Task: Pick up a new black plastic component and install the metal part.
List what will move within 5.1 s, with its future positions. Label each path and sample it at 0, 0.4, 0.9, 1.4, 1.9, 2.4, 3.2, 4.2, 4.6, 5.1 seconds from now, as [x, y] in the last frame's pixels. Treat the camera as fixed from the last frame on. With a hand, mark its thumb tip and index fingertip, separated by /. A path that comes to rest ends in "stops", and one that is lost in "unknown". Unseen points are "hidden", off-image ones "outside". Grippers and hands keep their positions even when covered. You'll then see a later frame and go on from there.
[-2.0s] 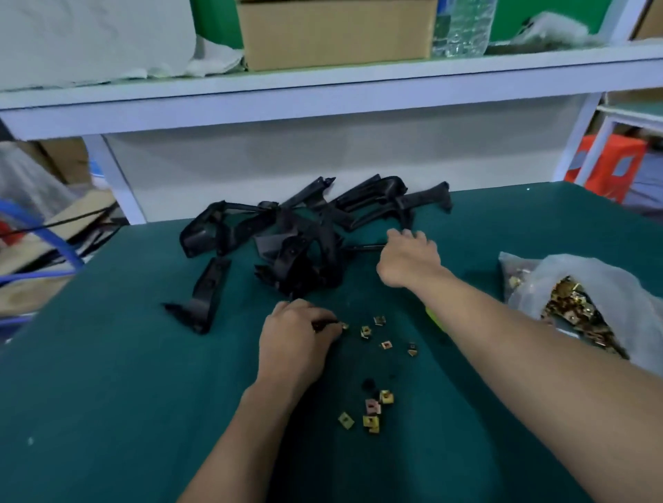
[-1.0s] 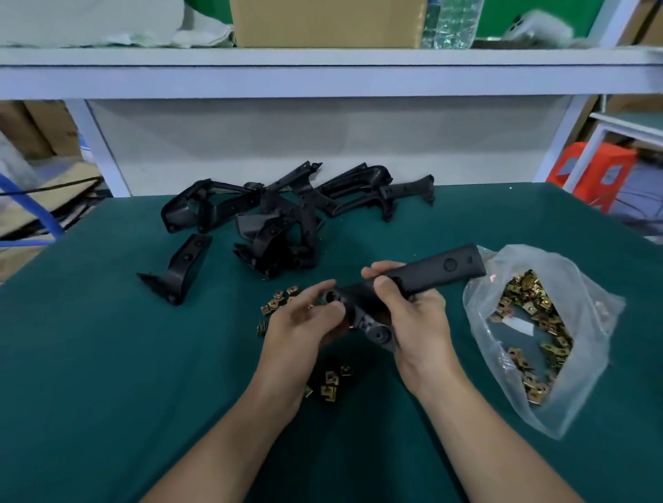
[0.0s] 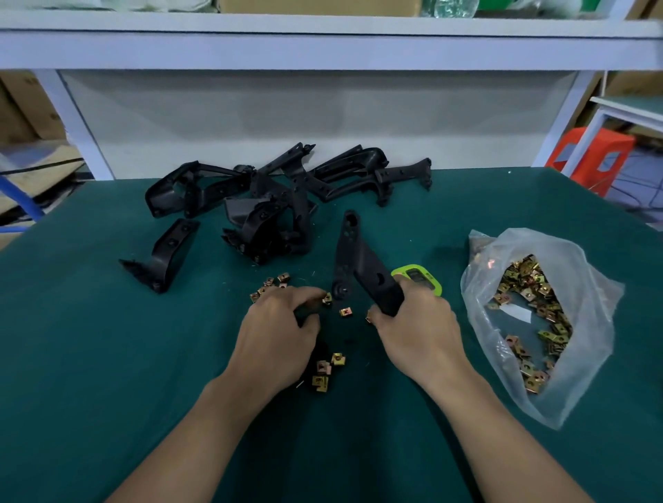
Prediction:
black angled plastic bracket: [365, 264] [361, 268] [388, 262] [375, 261] [378, 261] [361, 277] [378, 262] [374, 268] stops
small brass clip nut: hidden hidden hidden hidden hidden hidden hidden [327, 302] [339, 307] [341, 311]
left hand: [312, 311]/[328, 291] [340, 331]/[350, 299] [347, 319]/[359, 300] [340, 314]/[356, 298] [347, 330]/[351, 314] [333, 307]/[331, 301] [348, 332]/[354, 308] [321, 298]/[331, 293] [336, 312]/[344, 299] [334, 306]/[347, 308]
right hand: [372, 305]/[382, 299] [361, 312]/[373, 321] [352, 298]/[355, 313] [339, 304]/[340, 314] [347, 321]/[347, 324] [346, 321]/[354, 323] [352, 334]/[357, 330] [369, 312]/[381, 322] [343, 314]/[348, 309] [345, 315]/[348, 309]

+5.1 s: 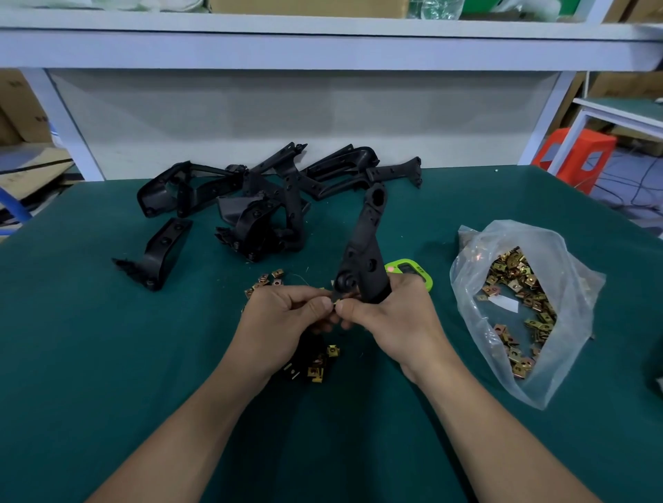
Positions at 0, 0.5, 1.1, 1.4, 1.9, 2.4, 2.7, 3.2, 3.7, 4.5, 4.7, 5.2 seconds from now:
black angled plastic bracket: [367, 261] [374, 256] [381, 252] [394, 249] [357, 271] [348, 285] [349, 287] [338, 290] [335, 301] [341, 288] stops
small brass clip nut: [336, 304] [337, 306] [336, 301] [294, 275] [300, 274] [306, 278] [305, 278] [297, 283] [298, 282] [299, 280] [299, 288] [303, 276]
small brass clip nut: hidden hidden [342, 306] [356, 301] [357, 325] stops
left hand: [328, 299]/[341, 300] [333, 301]/[341, 313] [329, 292]/[342, 303] [287, 266]/[299, 278] [296, 281]/[302, 266] [306, 279]/[306, 273] [301, 281]/[306, 275] [297, 288]/[297, 289] [297, 316]/[294, 316] [290, 279]/[300, 282] [289, 287]/[294, 289] [297, 274]/[302, 276]
right hand: [339, 307]/[342, 301] [341, 313]/[346, 307] [345, 304]/[347, 301] [361, 307]/[365, 301] [391, 305]/[388, 301] [392, 317]/[389, 314] [394, 319]/[384, 312] [391, 313]/[384, 306] [392, 311]/[379, 308] [386, 317]/[376, 306] [389, 317]/[377, 306] [382, 319]/[377, 310]

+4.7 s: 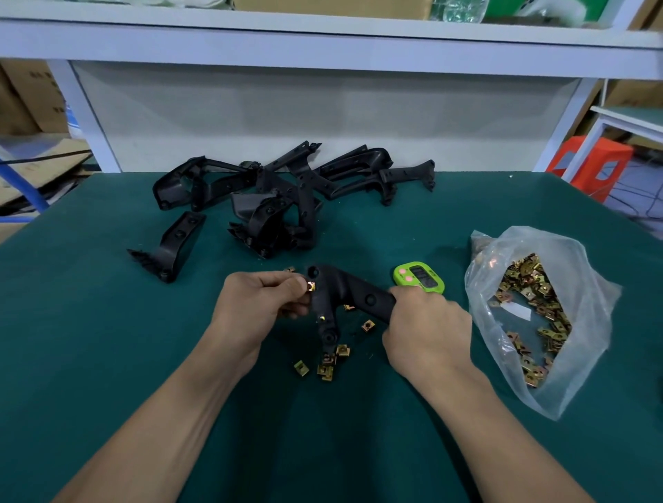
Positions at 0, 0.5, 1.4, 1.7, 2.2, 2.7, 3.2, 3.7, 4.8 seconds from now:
black angled plastic bracket: [350, 291] [353, 287] [342, 286] [353, 275] [374, 264] [356, 279] [360, 277] [362, 274] [359, 284]
small brass clip nut: [311, 286] [316, 274] [304, 276] [321, 256] [363, 217] [324, 256] [330, 252] [334, 248] [323, 271]
small brass clip nut: hidden hidden hidden hidden hidden hidden hidden [300, 283] [323, 307]
left hand: [301, 284]/[306, 287] [310, 272]/[315, 274] [318, 278]/[308, 304] [302, 270]/[305, 307] [319, 296]/[320, 310] [308, 281]/[312, 280] [308, 284]/[311, 277] [311, 290]/[316, 271] [325, 301]/[328, 283]
right hand: [399, 319]/[388, 307] [392, 320]/[388, 311] [381, 322]/[383, 316] [379, 314]/[385, 296] [379, 299]/[389, 302] [377, 313]/[387, 304] [380, 312]/[390, 305] [384, 311]/[389, 303] [401, 312]/[396, 302]

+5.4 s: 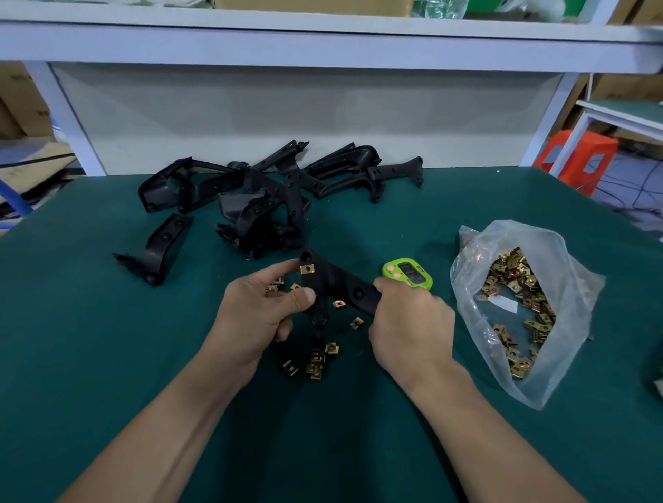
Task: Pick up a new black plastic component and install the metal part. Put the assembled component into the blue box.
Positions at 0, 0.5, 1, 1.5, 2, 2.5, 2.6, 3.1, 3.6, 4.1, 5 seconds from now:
black angled plastic bracket: [343, 284] [350, 278] [346, 278] [341, 275] [343, 265] [630, 341] outside hidden hidden hidden hidden
small brass clip nut: [307, 269] [315, 264] [312, 263] [308, 257] [308, 240] [576, 257] outside hidden hidden hidden hidden
small brass clip nut: [314, 301] [316, 296] [311, 292] [306, 288] [298, 271] [629, 472] outside outside hidden hidden hidden
left hand: [311, 290]/[304, 265] [313, 296]/[311, 296] [313, 287]/[314, 282] [320, 286]/[307, 322] [309, 273]/[304, 302] [572, 298]/[522, 336] outside outside outside outside [288, 292]/[284, 269]
right hand: [392, 313]/[381, 304] [395, 310]/[387, 299] [390, 316]/[383, 304] [373, 319]/[375, 304] [346, 306]/[364, 304] [613, 431]/[603, 394] outside unknown

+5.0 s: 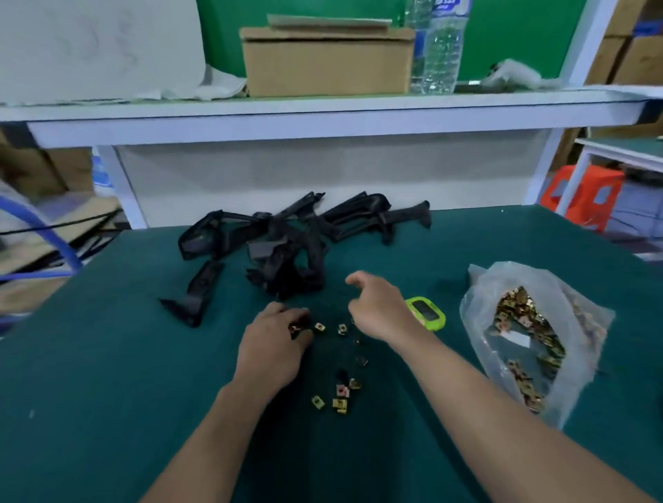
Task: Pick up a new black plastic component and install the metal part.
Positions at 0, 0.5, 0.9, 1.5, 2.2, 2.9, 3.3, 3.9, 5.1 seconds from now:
black angled plastic bracket: [315, 257] [314, 252] [350, 246] [413, 307] [416, 313] [422, 313] [419, 314] [413, 315] [411, 315]
small brass clip nut: hidden hidden hidden hidden hidden hidden hidden [338, 317] [360, 329]
left hand: [311, 330]/[307, 308] [314, 331]/[329, 315] [317, 324]/[318, 316] [339, 344]/[343, 331] [339, 334]/[340, 328] [341, 327]/[359, 318] [345, 319]/[347, 326] [343, 324]/[351, 303] [354, 318]/[367, 337]
right hand: [359, 301]/[346, 276] [314, 263]/[320, 273] [360, 258]/[365, 263] [391, 318]/[399, 315] [395, 320]/[401, 311] [400, 314]/[405, 306] [393, 317]/[403, 312] [388, 318]/[401, 315] [385, 320]/[399, 318]

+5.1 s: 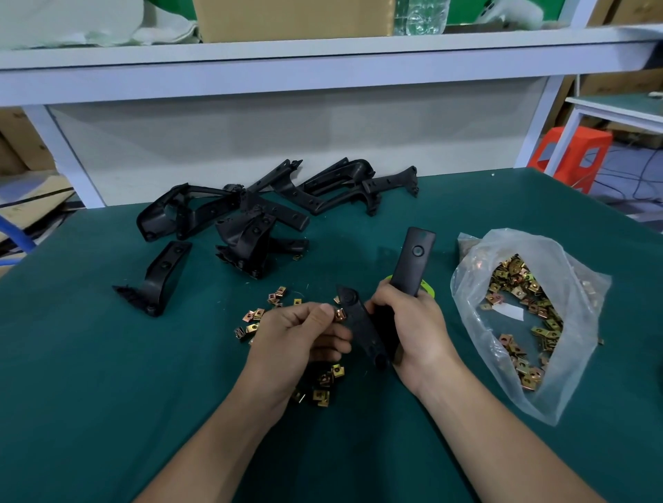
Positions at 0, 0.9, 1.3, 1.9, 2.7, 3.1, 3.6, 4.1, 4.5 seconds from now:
black angled plastic bracket: [398, 294] [394, 297] [394, 293] [411, 291] [402, 298] [408, 293] [407, 292] [410, 291] [403, 295]
small brass clip nut: [340, 313] [342, 317] [345, 310] [362, 303] [353, 310] [363, 303] [360, 302] [365, 300] [353, 313]
small brass clip nut: hidden hidden hidden hidden hidden [337, 332] [337, 312] [364, 338] [362, 352]
left hand: [332, 301]/[348, 322] [331, 309]/[342, 328] [329, 299]/[345, 319] [337, 336]/[343, 342] [322, 315]/[329, 312] [337, 305]/[343, 323] [335, 302]/[348, 316] [360, 345]/[363, 339] [364, 363]/[364, 364]
right hand: [369, 300]/[384, 299] [367, 301]/[377, 300] [365, 302]/[377, 299] [383, 292]/[392, 284] [375, 298]/[387, 288] [379, 293]/[391, 289] [378, 293]/[389, 289] [381, 291]/[389, 286] [372, 298]/[385, 296]

